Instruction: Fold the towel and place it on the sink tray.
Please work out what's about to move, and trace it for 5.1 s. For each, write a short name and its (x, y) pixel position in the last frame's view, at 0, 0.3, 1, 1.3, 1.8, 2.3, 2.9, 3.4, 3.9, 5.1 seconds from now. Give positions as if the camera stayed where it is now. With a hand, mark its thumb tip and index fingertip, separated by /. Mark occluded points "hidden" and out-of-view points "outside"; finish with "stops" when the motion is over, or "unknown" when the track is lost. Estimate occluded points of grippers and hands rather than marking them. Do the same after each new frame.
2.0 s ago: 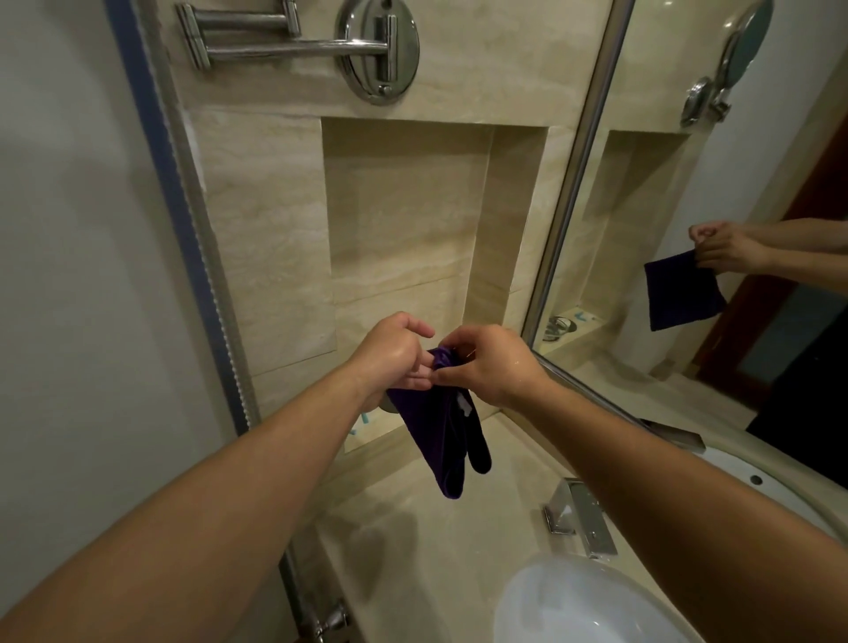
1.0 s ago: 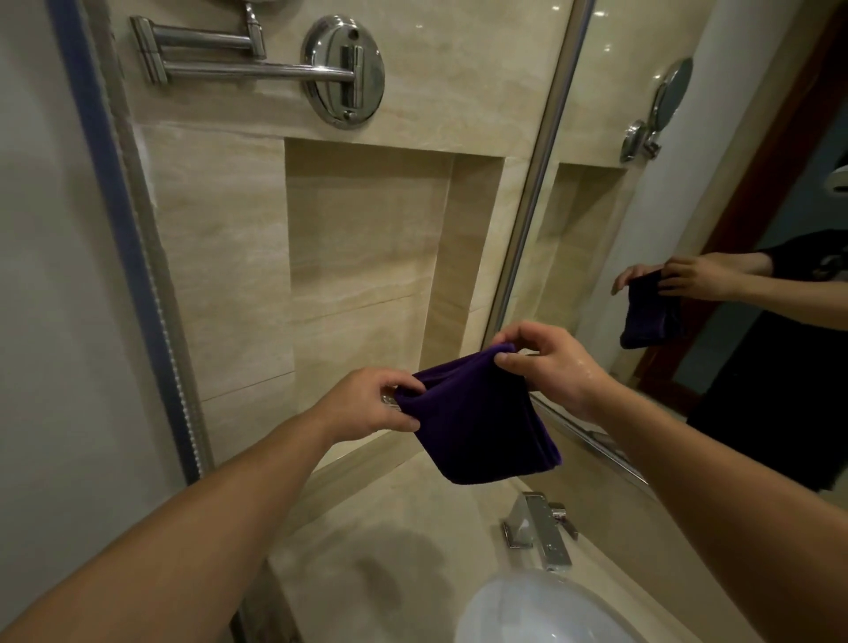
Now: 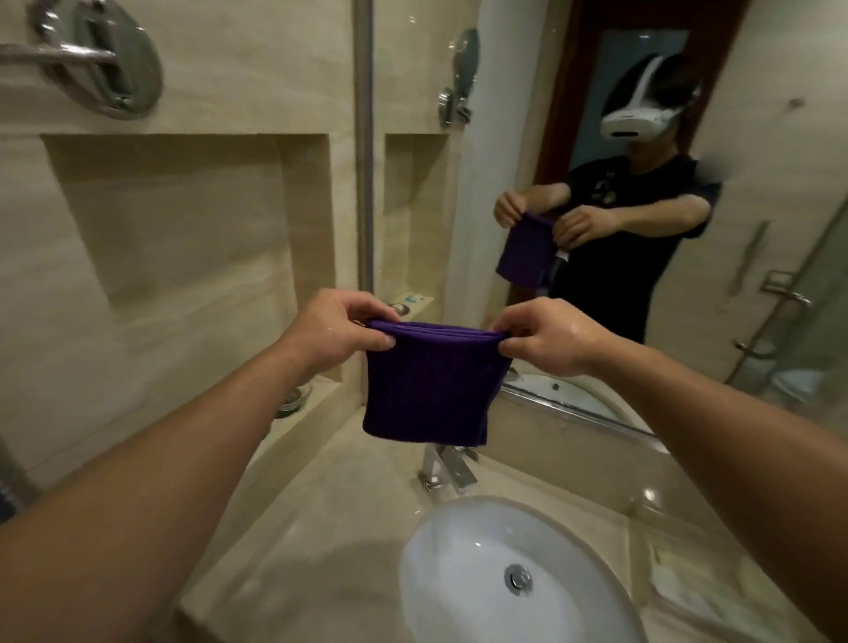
purple towel: (432, 383) (564, 431) outside outside (825, 496) (799, 594) (747, 602) (724, 575) (729, 575) (742, 570)
left hand: (388, 347)/(397, 324) (537, 368)/(548, 328) outside/(829, 393) (825, 506)/(797, 473) (781, 436)/(773, 440) (749, 526)/(752, 527) (705, 541)/(709, 541) (673, 530)/(662, 528) (685, 578)/(674, 575) (732, 555)/(737, 559)
right hand: (499, 344)/(486, 345) (649, 407)/(637, 407) outside/(822, 405) outside outside outside (807, 589)/(783, 574) (781, 584)/(786, 568) (782, 615)/(788, 623) (793, 605)/(776, 614)

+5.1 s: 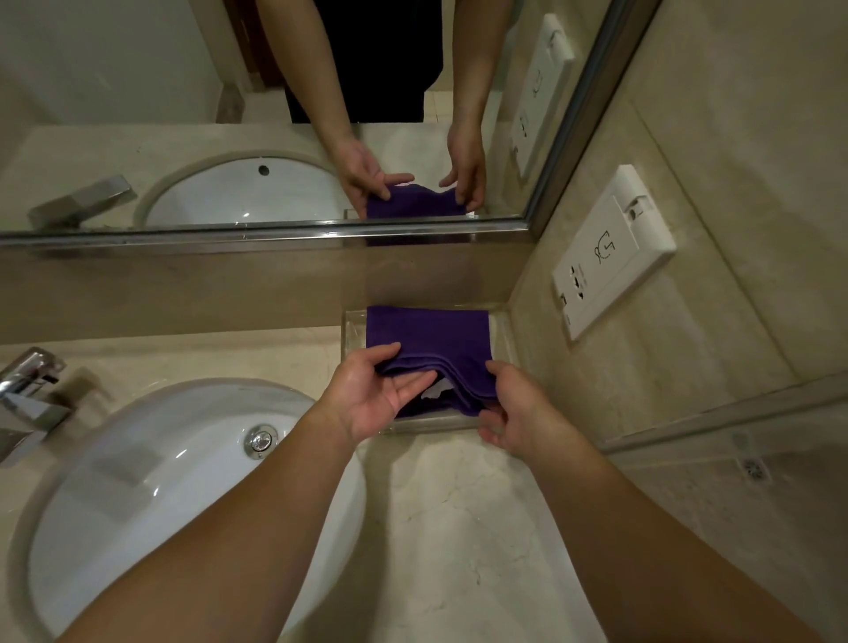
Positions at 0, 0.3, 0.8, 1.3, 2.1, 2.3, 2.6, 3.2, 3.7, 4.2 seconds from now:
purple towel: (431, 354) (430, 350) (429, 350) (429, 356) (429, 360) (422, 361) (418, 365) stops
left hand: (408, 352)/(423, 346) (406, 345)/(426, 340) (399, 338)/(424, 334) (389, 370)/(396, 363) (386, 391)/(381, 392) (372, 393)/(369, 388) (367, 396)/(365, 397) (359, 388)/(359, 393) (367, 339)/(360, 348) (367, 314)/(359, 325)
right hand: (480, 366)/(473, 374) (482, 366)/(470, 387) (480, 344)/(455, 343) (488, 352)/(485, 350) (486, 381)/(482, 367) (480, 389)/(478, 375) (474, 393)/(476, 378) (474, 385)/(482, 386) (477, 340)/(493, 339) (484, 308)/(481, 305)

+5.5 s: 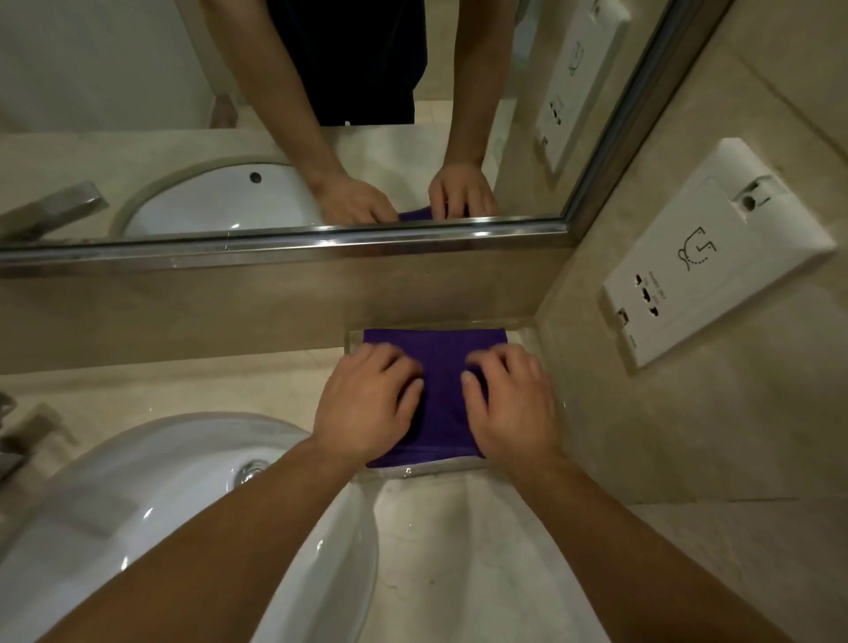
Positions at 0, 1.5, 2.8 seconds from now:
left hand: (421, 378)/(413, 374) (436, 372)/(426, 322) (414, 423)/(396, 363)
right hand: (467, 368)/(470, 360) (450, 369)/(443, 325) (472, 407)/(491, 360)

